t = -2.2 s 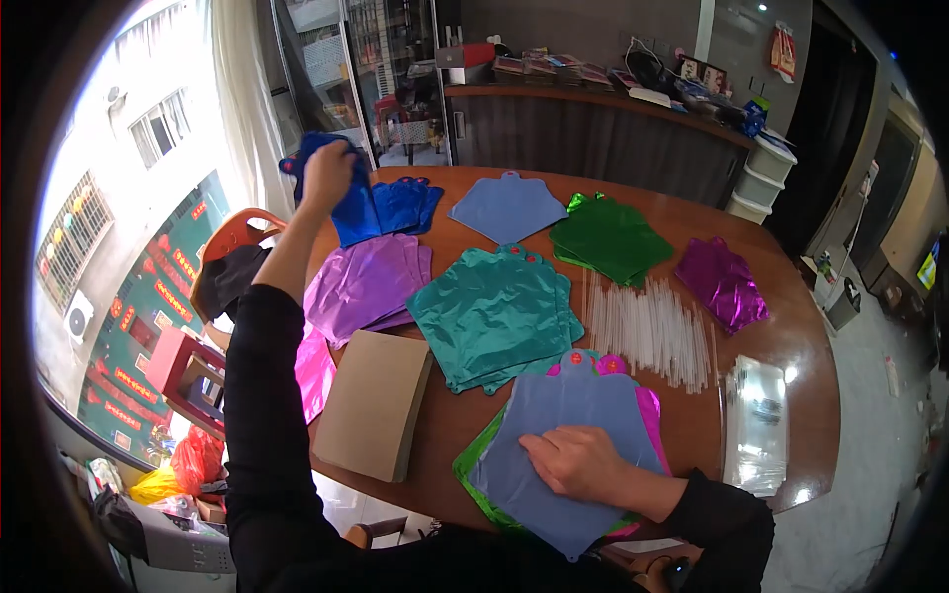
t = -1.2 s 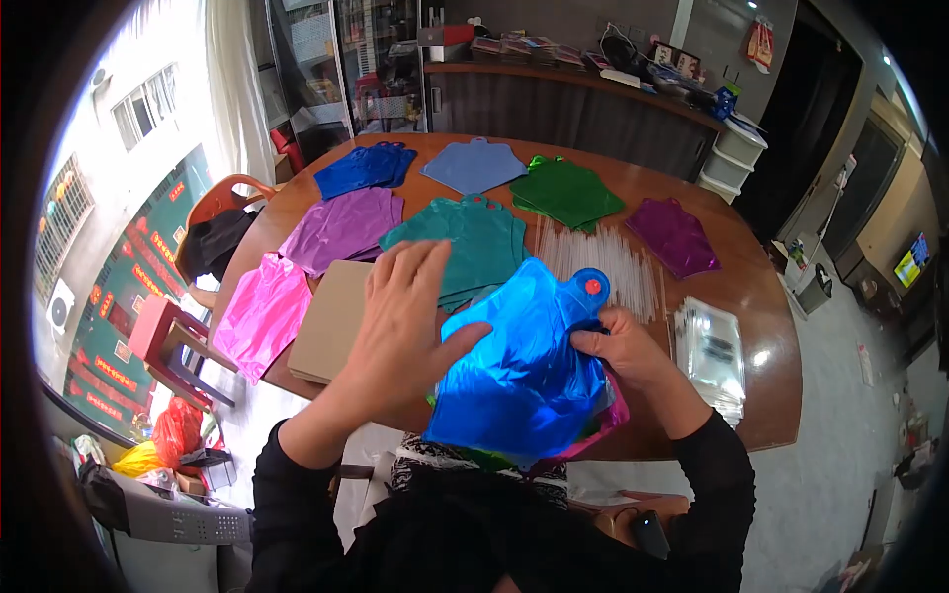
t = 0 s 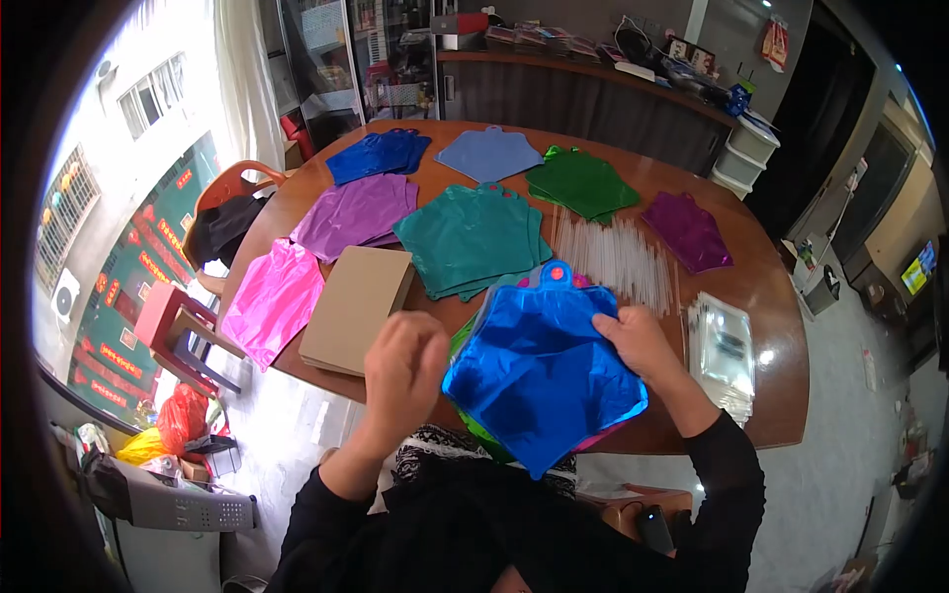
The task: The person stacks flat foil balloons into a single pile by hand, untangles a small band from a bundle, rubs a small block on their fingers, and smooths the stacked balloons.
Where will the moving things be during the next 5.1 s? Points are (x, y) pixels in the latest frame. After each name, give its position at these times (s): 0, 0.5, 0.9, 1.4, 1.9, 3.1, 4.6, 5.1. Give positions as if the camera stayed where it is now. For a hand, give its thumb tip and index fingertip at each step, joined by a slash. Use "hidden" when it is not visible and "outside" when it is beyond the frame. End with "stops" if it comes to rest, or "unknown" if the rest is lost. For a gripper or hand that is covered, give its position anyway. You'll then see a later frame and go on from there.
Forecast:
stack of mixed-color foil balloons: (531, 378) (531, 378) (531, 378) (537, 364) (540, 366) (542, 394) (548, 384) (548, 384)
pile of clear plastic straws: (614, 259) (614, 259) (614, 259) (614, 259) (614, 259) (614, 259) (625, 244) (627, 240)
left hand: (444, 341)/(442, 336) (535, 471)/(541, 412) (527, 472)/(545, 404) (512, 441)/(536, 399) (518, 455)/(537, 403) (500, 423)/(519, 400) (503, 418)/(519, 394) unknown
right hand: (597, 319)/(605, 338) (633, 322)/(644, 322) (618, 358)/(630, 357) (607, 345)/(618, 339) (600, 337)/(603, 341) (658, 406)/(663, 398) (562, 271)/(557, 256) (569, 260)/(567, 248)

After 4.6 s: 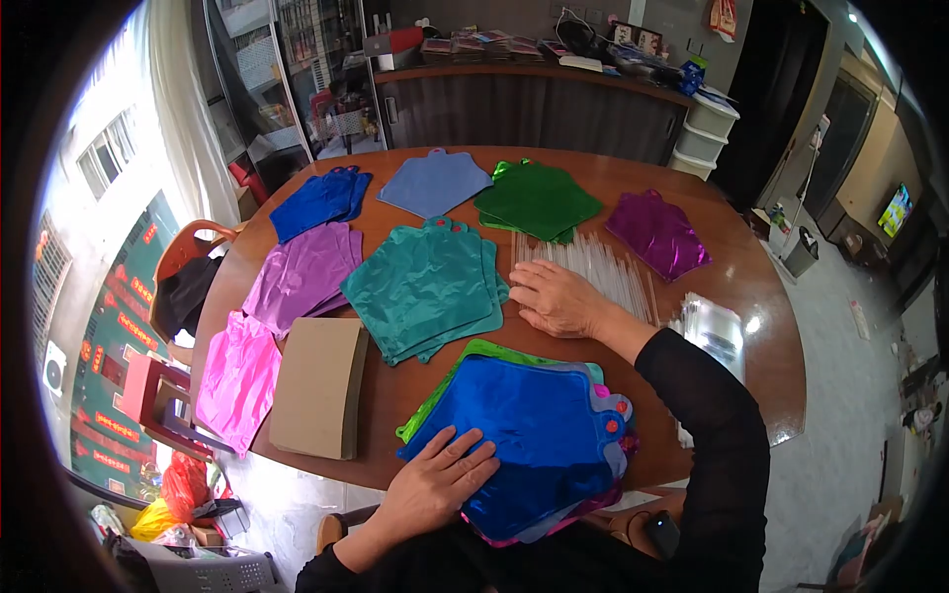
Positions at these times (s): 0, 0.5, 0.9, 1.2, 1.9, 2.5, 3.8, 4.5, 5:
right hand: (525, 309)/(517, 295) (531, 295)/(527, 284) (533, 286)/(530, 276) (535, 282)/(527, 269) (557, 377)/(541, 358) (445, 324)/(448, 321) (668, 418)/(668, 399) (659, 435)/(658, 406) (601, 415)/(593, 378)

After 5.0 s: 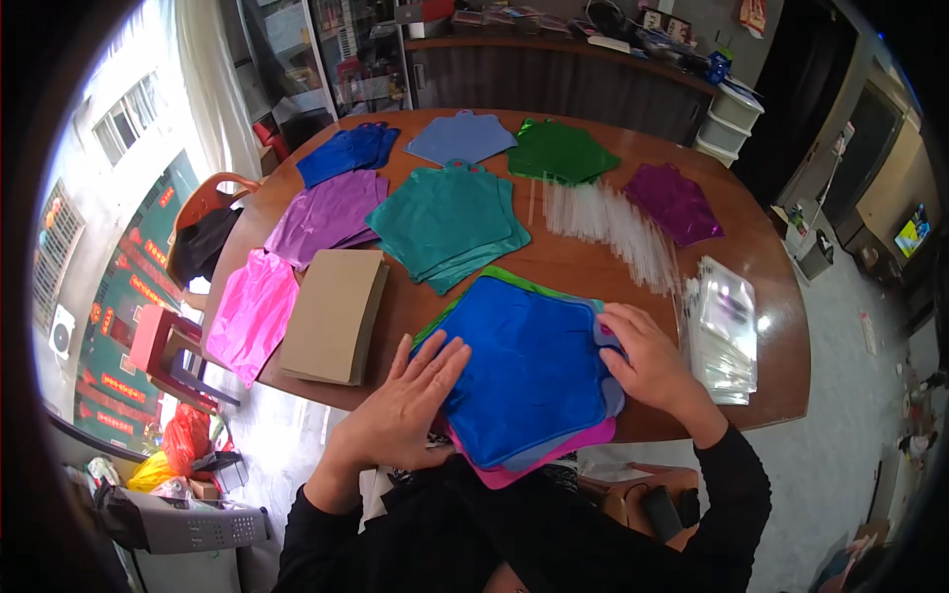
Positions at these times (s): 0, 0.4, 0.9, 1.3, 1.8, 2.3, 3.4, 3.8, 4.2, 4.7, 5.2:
shiny blue foil balloon: (522, 363) (505, 366) (520, 367) (523, 365) (529, 374) (530, 374) (527, 377) (528, 383) (528, 381) (526, 382) (519, 380)
left hand: (449, 438)/(468, 351) (420, 420)/(413, 313) (425, 406)/(422, 311) (424, 394)/(426, 321) (425, 392)/(423, 343) (422, 391)/(425, 334) (440, 450)/(445, 355) (425, 411)/(417, 359) (423, 403)/(417, 361) (419, 395)/(415, 355) (423, 444)/(417, 357)
right hand: (609, 355)/(603, 317) (588, 296)/(567, 276) (633, 305)/(609, 287) (643, 395)/(623, 336) (639, 389)/(620, 332) (645, 374)/(628, 325) (651, 338)/(628, 302) (637, 392)/(619, 336) (638, 389)/(620, 335) (634, 395)/(615, 337) (611, 441)/(602, 352)

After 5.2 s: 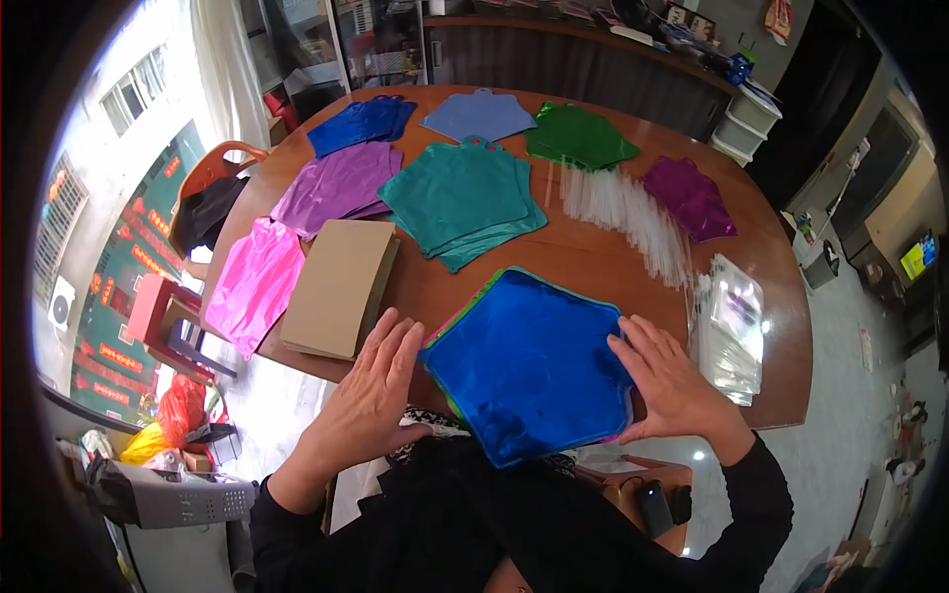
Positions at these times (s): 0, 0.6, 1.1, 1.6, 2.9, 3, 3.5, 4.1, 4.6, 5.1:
shiny blue foil balloon: (529, 365) (526, 357) (523, 356) (539, 328) (557, 343) (571, 330) (558, 337) stops
stack of mixed-color foil balloons: (529, 366) (526, 360) (523, 359) (539, 342) (556, 346) (569, 333) (558, 340) stops
left hand: (427, 426)/(428, 335) (427, 411)/(425, 334) (423, 400)/(428, 331) (431, 380)/(432, 311) (488, 350)/(495, 328) (502, 326)/(509, 304) (475, 367)/(495, 342) (446, 361)/(453, 301) (445, 341)/(448, 307) (443, 331)/(449, 309)
right hand: (617, 433)/(616, 341) (556, 447)/(555, 409) (558, 425)/(553, 405) (600, 387)/(596, 373) (605, 383)/(598, 365) (619, 367)/(616, 350) (607, 381)/(602, 368) (664, 392)/(670, 314) (655, 373)/(643, 305) (654, 365)/(642, 308)

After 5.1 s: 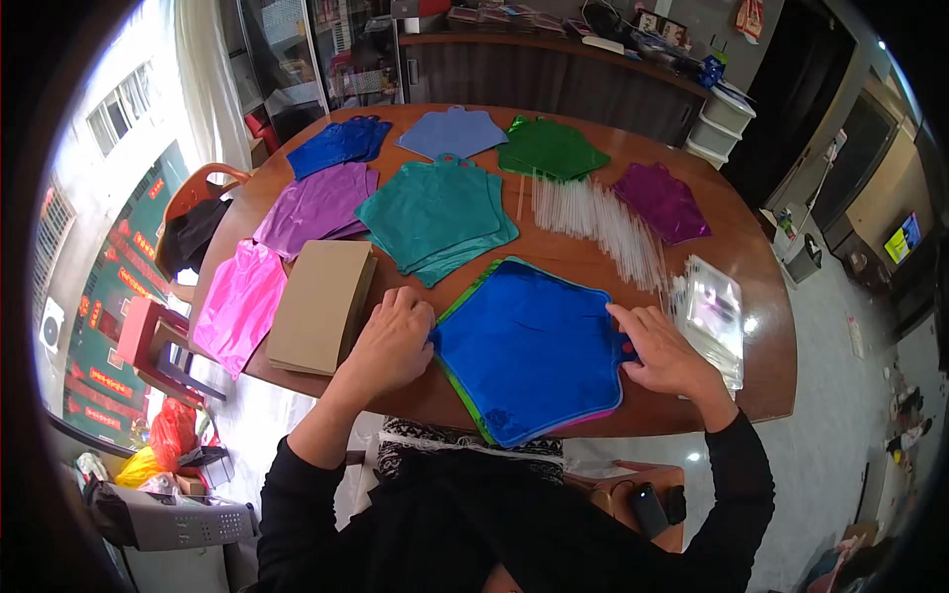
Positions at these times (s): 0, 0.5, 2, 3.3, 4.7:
bundle of white bands: (474, 448) (483, 452) (506, 485) hidden (489, 454)
small white band: hidden hidden hidden (536, 472) (523, 436)
left hand: (421, 344)/(425, 322) (417, 475)/(429, 459) (474, 473)/(482, 485) (539, 485)/(549, 478) (503, 424)/(508, 415)
right hand: (631, 367)/(615, 312) (553, 490)/(544, 485) (539, 486)/(525, 486) (548, 471)/(545, 475) (546, 399)/(547, 405)

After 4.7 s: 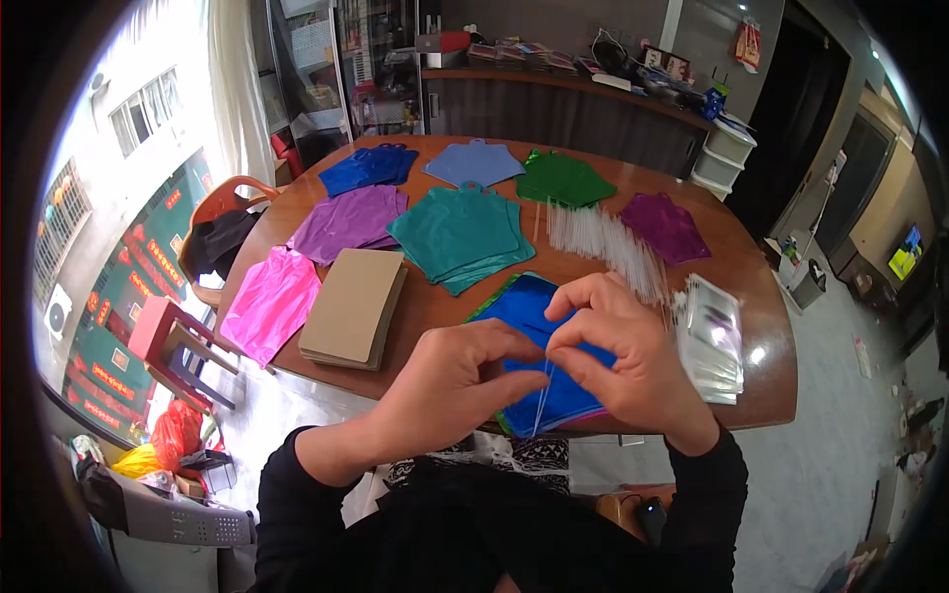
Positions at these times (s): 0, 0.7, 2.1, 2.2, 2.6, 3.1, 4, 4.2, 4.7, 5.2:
small white band: (544, 390) (523, 393) (494, 380) (500, 377) (510, 377) (516, 394) (506, 389) (519, 413) (519, 387) (521, 424)
left hand: (527, 381)/(531, 374) (528, 383)/(524, 391) (474, 356)/(476, 365) (478, 358)/(481, 369) (492, 365)/(501, 379) (505, 401)/(505, 411) (500, 413)/(514, 413) (499, 407)/(512, 407) (510, 405)/(524, 407) (503, 411)/(516, 417)
right hand: (563, 356)/(564, 359) (537, 367)/(534, 367) (510, 401)/(510, 403) (517, 394)/(515, 398) (531, 383)/(526, 392) (528, 395)/(525, 401) (509, 414)/(506, 422) (520, 414)/(517, 424) (520, 420)/(516, 433) (520, 426)/(518, 436)

